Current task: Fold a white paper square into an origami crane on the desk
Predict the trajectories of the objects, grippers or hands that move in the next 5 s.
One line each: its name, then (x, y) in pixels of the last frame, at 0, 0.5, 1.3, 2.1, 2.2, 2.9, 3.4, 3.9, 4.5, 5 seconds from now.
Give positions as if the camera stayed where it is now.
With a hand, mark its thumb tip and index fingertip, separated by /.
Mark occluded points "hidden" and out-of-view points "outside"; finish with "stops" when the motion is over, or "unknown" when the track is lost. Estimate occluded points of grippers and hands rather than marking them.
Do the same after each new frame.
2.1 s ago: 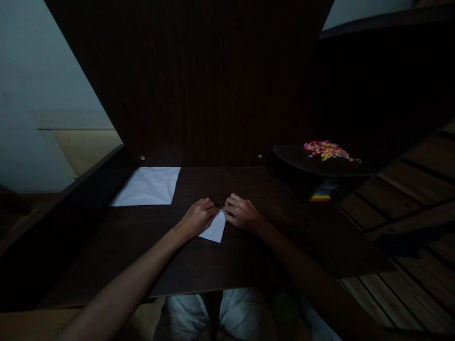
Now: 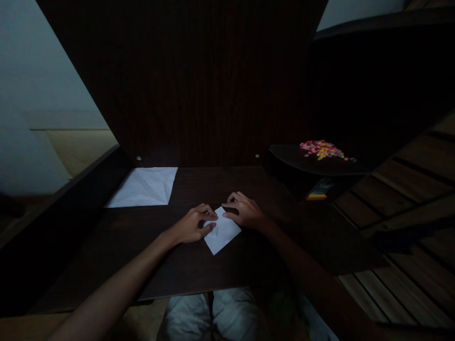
small folded white paper: (220, 229) (223, 226) (223, 226) (223, 227) (223, 227) (223, 227) (225, 225) (225, 214) (223, 210) (222, 210)
left hand: (215, 225)/(222, 222) (218, 230)/(222, 218) (216, 233)/(221, 217) (217, 233)/(224, 218) (217, 233)/(224, 219) (220, 235)/(220, 209) (210, 216)/(210, 215) stops
right hand: (224, 215)/(221, 207) (224, 209)/(219, 209) (224, 209)/(217, 207) (223, 209)/(217, 206) (223, 208)/(217, 206) (221, 209)/(219, 207) (221, 211)/(221, 212) (222, 219)/(226, 218) (221, 215)/(224, 216) (221, 213)/(223, 214)

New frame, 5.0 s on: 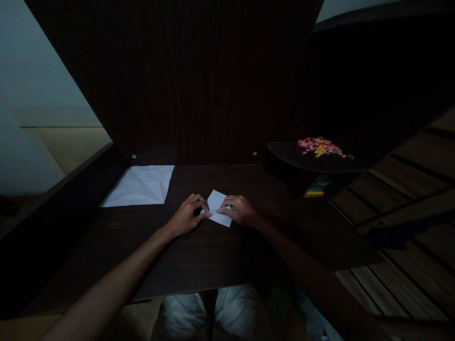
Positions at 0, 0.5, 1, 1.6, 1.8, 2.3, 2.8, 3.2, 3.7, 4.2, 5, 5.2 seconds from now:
left hand: (210, 214)/(208, 214) (209, 212)/(210, 215) (211, 215)/(212, 214) (209, 212)/(213, 214) (209, 212)/(213, 212) (210, 212)/(216, 212) (206, 216)/(215, 218) (205, 218)/(219, 217) (205, 223)/(215, 223) (204, 230)/(217, 226) (213, 243)/(221, 231) (213, 222)/(220, 213)
right hand: (218, 211)/(221, 213) (217, 212)/(220, 214) (217, 213)/(220, 214) (221, 210)/(220, 206) (221, 208)/(221, 204) (223, 209)/(222, 207) (223, 206)/(221, 208) (221, 213)/(219, 201) stops

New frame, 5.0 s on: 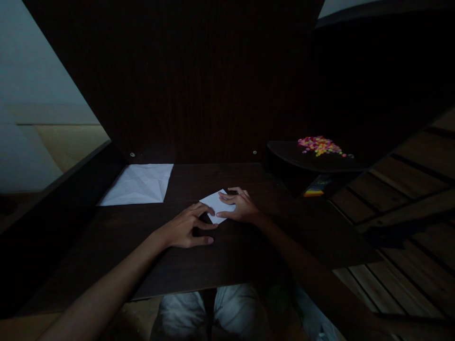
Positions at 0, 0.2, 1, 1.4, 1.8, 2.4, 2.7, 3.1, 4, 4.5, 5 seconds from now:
small folded white paper: (218, 206) (218, 206) (218, 206) (218, 206) (217, 206) (214, 209) (214, 209) (215, 209) (211, 212) stops
left hand: (212, 242)/(220, 230) (212, 221)/(219, 212) (216, 222)/(219, 211) (215, 221)/(217, 200) (216, 220)/(213, 194) (209, 224)/(211, 200) (199, 224)/(210, 206) (202, 217)/(208, 209) (208, 206)/(204, 207) (212, 216)/(211, 219) (213, 223)/(214, 223)
right hand: (218, 216)/(217, 199) (219, 218)/(217, 198) (221, 205)/(216, 191) (224, 201)/(218, 185) (222, 200)/(217, 197) (218, 208)/(215, 204) (220, 210)/(216, 201) (220, 211)/(215, 201) (219, 217)/(209, 205) (218, 219)/(209, 207) (216, 219)/(210, 209)

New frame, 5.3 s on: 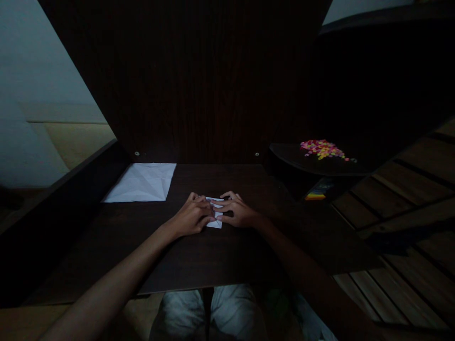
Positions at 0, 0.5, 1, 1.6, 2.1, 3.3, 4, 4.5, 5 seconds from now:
left hand: (215, 220)/(215, 221) (212, 217)/(215, 210) (205, 208)/(210, 204) (204, 208)/(208, 202) (203, 212)/(207, 202) (208, 214)/(212, 212) (212, 223)/(219, 214) (210, 214)/(217, 211) (213, 215)/(218, 203)
right hand: (218, 221)/(210, 210) (218, 228)/(209, 212) (224, 220)/(212, 208) (227, 212)/(214, 208) (223, 210)/(216, 207) (223, 210)/(217, 209) (222, 212)/(216, 200) (220, 215)/(216, 202) (218, 215)/(215, 201)

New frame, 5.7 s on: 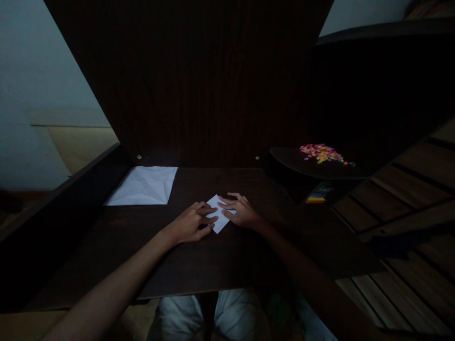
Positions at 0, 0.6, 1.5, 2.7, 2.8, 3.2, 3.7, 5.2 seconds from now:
small folded white paper: (218, 213) (217, 214) (218, 214) (217, 208) (217, 205) (216, 201) (215, 202) (222, 196)
left hand: (213, 227)/(221, 220) (209, 219)/(217, 216) (207, 224)/(215, 212) (212, 207)/(209, 197) (213, 210)/(206, 191) (209, 205)/(201, 185) (210, 207)/(210, 202) (215, 226)/(219, 204)

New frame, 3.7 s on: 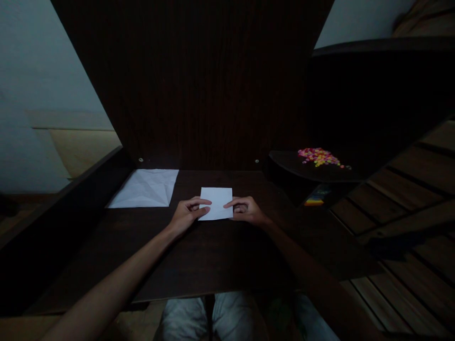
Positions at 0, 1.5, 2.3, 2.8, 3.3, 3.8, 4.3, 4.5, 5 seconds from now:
small folded white paper: (216, 204) (223, 198) (224, 193) (224, 193) (224, 194) (221, 202) (220, 205) (220, 206) (216, 211)
left hand: (212, 209)/(212, 204) (217, 228)/(221, 207) (216, 214)/(213, 210) (216, 213)/(204, 207) (216, 215)/(201, 206) (211, 203)/(215, 203) (213, 205)/(216, 201) (214, 207)/(215, 201) (212, 205)/(212, 210)
right hand: (230, 219)/(226, 209) (233, 198)/(235, 196) (234, 194)/(236, 193) (234, 195)/(238, 191) (234, 195)/(242, 189) (232, 198)/(240, 190) (229, 202)/(236, 194) (227, 203)/(234, 194) (222, 215)/(218, 206)

